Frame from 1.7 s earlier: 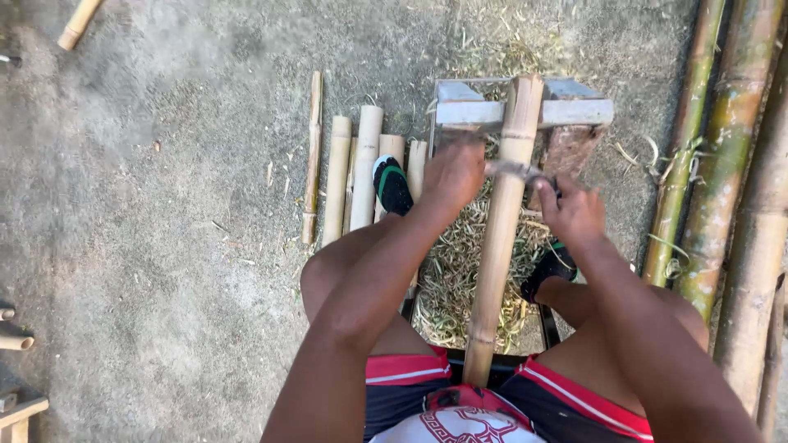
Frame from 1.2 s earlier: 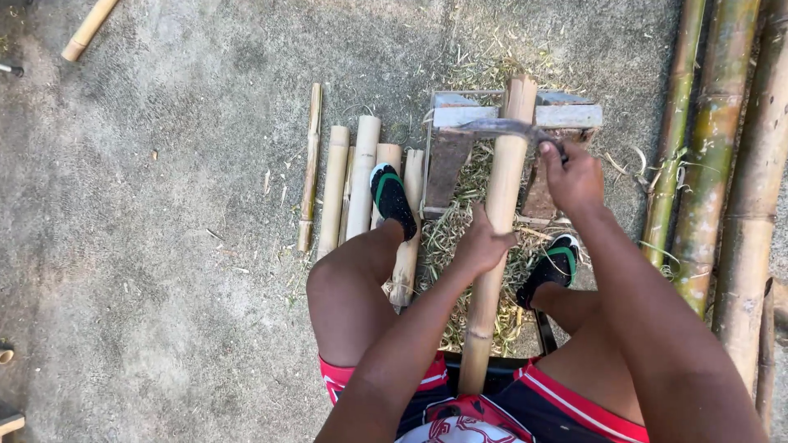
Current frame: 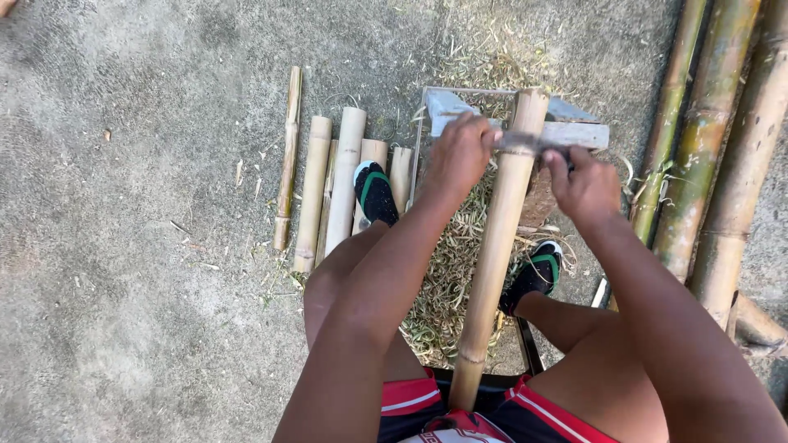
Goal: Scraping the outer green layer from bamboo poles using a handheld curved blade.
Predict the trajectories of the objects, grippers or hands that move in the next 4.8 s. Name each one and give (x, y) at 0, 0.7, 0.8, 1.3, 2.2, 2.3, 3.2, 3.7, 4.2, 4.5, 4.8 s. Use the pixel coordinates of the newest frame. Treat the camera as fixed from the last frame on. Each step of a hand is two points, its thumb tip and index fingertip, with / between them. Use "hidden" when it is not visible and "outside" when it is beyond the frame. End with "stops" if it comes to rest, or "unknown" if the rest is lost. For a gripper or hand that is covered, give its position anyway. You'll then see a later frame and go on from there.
curved metal blade: (532, 145) (548, 67) (551, 70) (535, 166) (529, 200) (531, 210) (558, 89) (557, 123) (551, 121) (554, 84) (555, 106)
left hand: (496, 135)/(491, 139) (523, 55)/(511, 60) (525, 56)/(512, 59) (497, 162)/(491, 166) (490, 191)/(483, 195) (497, 208)/(481, 195) (510, 82)/(502, 59) (514, 117)/(510, 121) (500, 118)/(502, 124) (509, 75)/(504, 79) (508, 97)/(503, 98)
right hand: (550, 154)/(563, 169) (569, 79)/(584, 100) (570, 84)/(587, 104) (558, 180)/(576, 194) (553, 206)/(565, 212) (551, 227)/(564, 234) (580, 102)/(597, 121) (581, 141)/(595, 160) (578, 138)/(593, 148) (580, 99)/(600, 111) (578, 118)/(592, 140)

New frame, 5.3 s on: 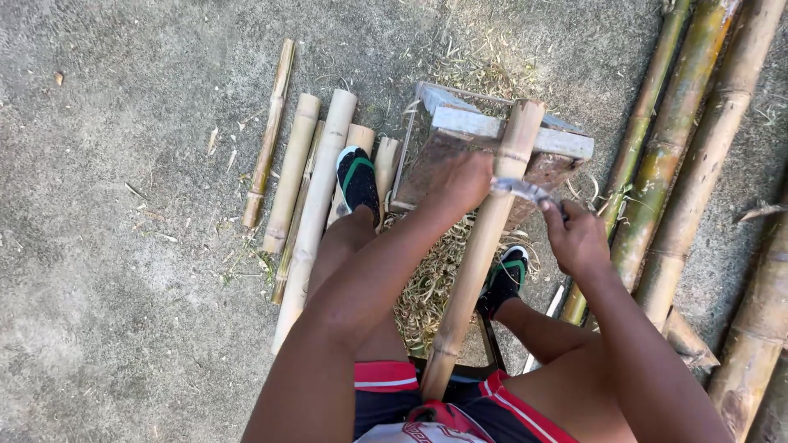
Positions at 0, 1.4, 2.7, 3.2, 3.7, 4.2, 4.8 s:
curved metal blade: (526, 191) (511, 212) (531, 130) (529, 102) stops
left hand: (491, 176)/(486, 182) (480, 196)/(482, 195) (506, 88)/(481, 97) (498, 61)/(497, 89) (498, 61)/(496, 89) (502, 64)/(493, 89) (509, 63)/(505, 89)
right hand: (548, 204)/(557, 219) (526, 229)/(536, 250) (571, 143)/(566, 135) (569, 116)/(567, 107) (572, 111)/(568, 112) (565, 122)/(564, 119) (561, 137)/(557, 123)

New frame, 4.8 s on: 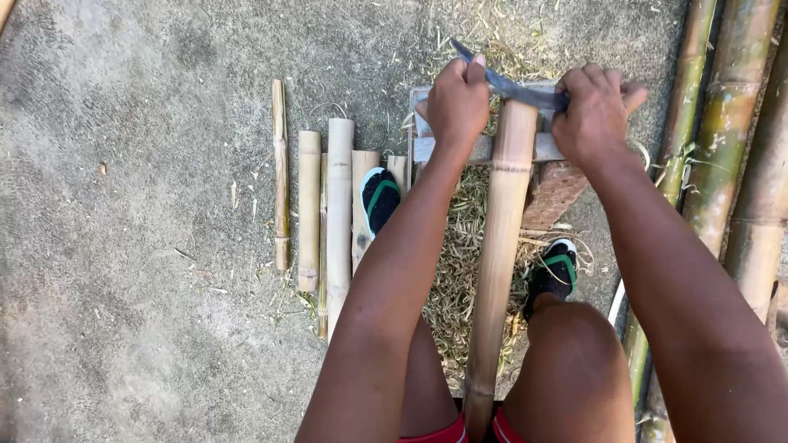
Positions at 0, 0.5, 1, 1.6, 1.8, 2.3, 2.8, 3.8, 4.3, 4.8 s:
curved metal blade: (520, 94) (517, 90) (506, 108) (513, 115) (519, 79) (521, 114) (519, 96) (524, 109) (524, 109) (534, 100)
left hand: (479, 59)/(483, 88) (484, 76)/(477, 84) (533, 210)/(500, 191) (482, 89)/(481, 99) (484, 66)/(496, 84) (488, 85)/(492, 108) (481, 69)/(484, 93) (549, 202)/(499, 176) (518, 171)/(479, 183) (490, 67)/(499, 84)
right hand: (570, 120)/(562, 105) (564, 111)/(559, 98) (560, 119)/(556, 106) (567, 117)/(562, 109) (563, 108)/(561, 98) (574, 119)/(568, 108) (559, 107)/(567, 99) (579, 121)/(575, 107) (582, 120)/(581, 105) (587, 109)/(583, 100)

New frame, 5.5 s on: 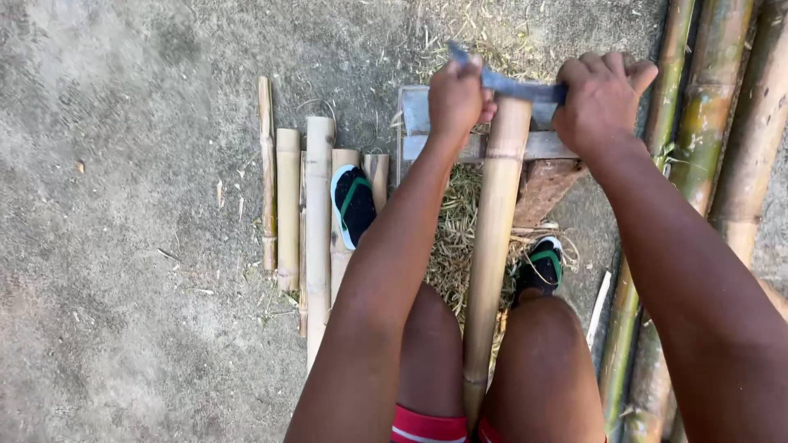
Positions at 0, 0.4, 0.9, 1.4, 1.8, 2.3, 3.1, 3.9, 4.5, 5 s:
curved metal blade: (517, 90) (519, 96) (516, 100) (518, 107) (515, 98) (585, 103) (543, 155) (530, 80) (543, 98) (550, 204)
pale scraped bamboo pole: (490, 258) (490, 258) (490, 258) (490, 258) (490, 258) (504, 271) (500, 291) (495, 247) (492, 246) (475, 269)
left hand: (476, 72)/(484, 93) (484, 54)/(488, 71) (475, 77)/(485, 97) (474, 79)/(485, 91) (475, 81)/(490, 98) (536, 209)/(485, 178) (536, 241)/(495, 200) (489, 52)/(501, 68) (526, 178)/(484, 168) (496, 210)/(466, 212)
right hand: (564, 112)/(564, 103) (566, 108)/(564, 103) (581, 92)/(577, 94) (579, 100)/(579, 96) (580, 92)/(574, 84) (595, 168)/(598, 159) (601, 176)/(602, 168) (592, 89)/(583, 84) (569, 147)/(571, 136) (581, 247)/(586, 234)

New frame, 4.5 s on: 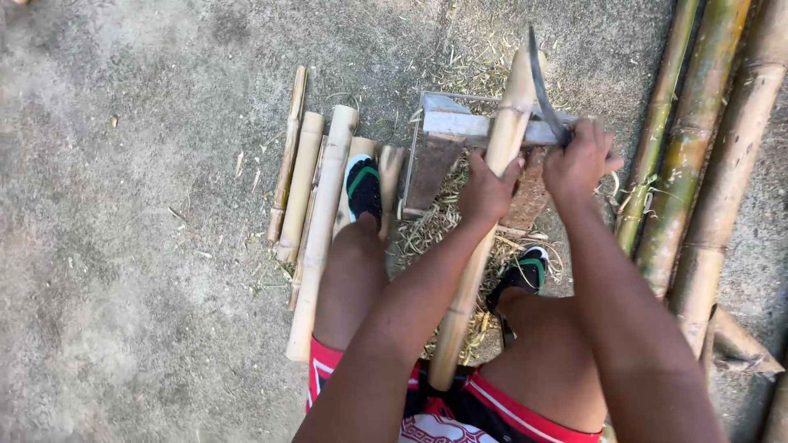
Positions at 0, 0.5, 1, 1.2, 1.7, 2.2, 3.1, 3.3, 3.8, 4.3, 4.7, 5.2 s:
curved metal blade: (544, 101) (540, 194) (591, 165) (629, 181) (599, 189) (542, 142) (538, 105) (536, 116) (541, 103) (538, 115) (538, 119) (539, 103)
pale scraped bamboo pole: (485, 221) (468, 240) (483, 258) (490, 256) (487, 250) (502, 236) stops
left hand: (523, 162)/(486, 154) (493, 188)/(466, 192) (509, 209)/(479, 215) (517, 209)/(487, 215) (513, 198)/(483, 200) (518, 104)/(513, 136) (503, 89)/(513, 109) (502, 87)/(514, 109) (504, 81)/(513, 102) (506, 92)/(514, 112) (507, 82)/(514, 96) (508, 71)/(511, 84)
right hand: (561, 146)/(564, 136) (563, 237)/(568, 224) (568, 214)/(573, 210) (592, 220)/(600, 214) (593, 233)/(596, 227) (590, 155)/(588, 147) (588, 107)/(588, 111) (594, 110)/(590, 112) (592, 109)/(586, 108) (592, 106)/(593, 104) (589, 118)/(588, 124) (585, 121)/(579, 116)

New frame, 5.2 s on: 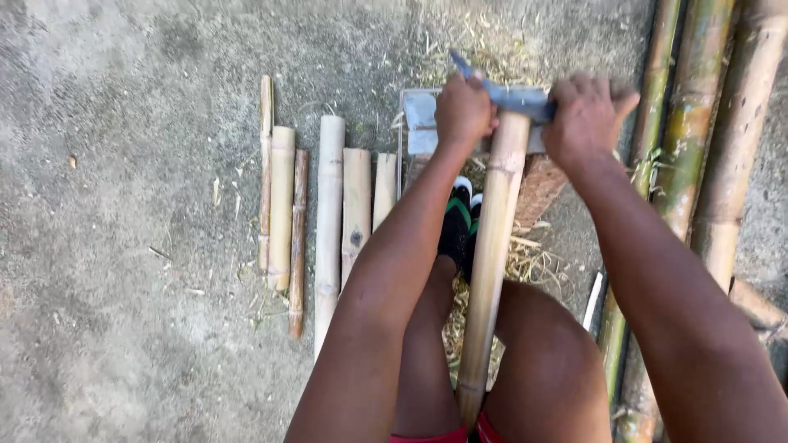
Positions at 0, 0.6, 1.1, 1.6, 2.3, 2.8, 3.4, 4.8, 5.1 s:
curved metal blade: (512, 101) (513, 95) (534, 76) (509, 118) (507, 92) (506, 108) (513, 104) (547, 81) (520, 106)
left hand: (476, 71)/(481, 83) (484, 59)/(477, 74) (533, 177)/(488, 174) (510, 170)/(470, 198) (461, 73)/(474, 79) (465, 68)/(473, 82) (473, 65)/(481, 78) (534, 174)/(482, 154) (529, 192)/(521, 172)
right hand: (563, 115)/(556, 110) (562, 120)/(556, 114) (573, 111)/(572, 94) (567, 127)/(558, 116) (562, 105)/(553, 92) (562, 103)/(559, 107) (560, 113)/(556, 103) (597, 108)/(593, 93) (577, 131)/(575, 115)

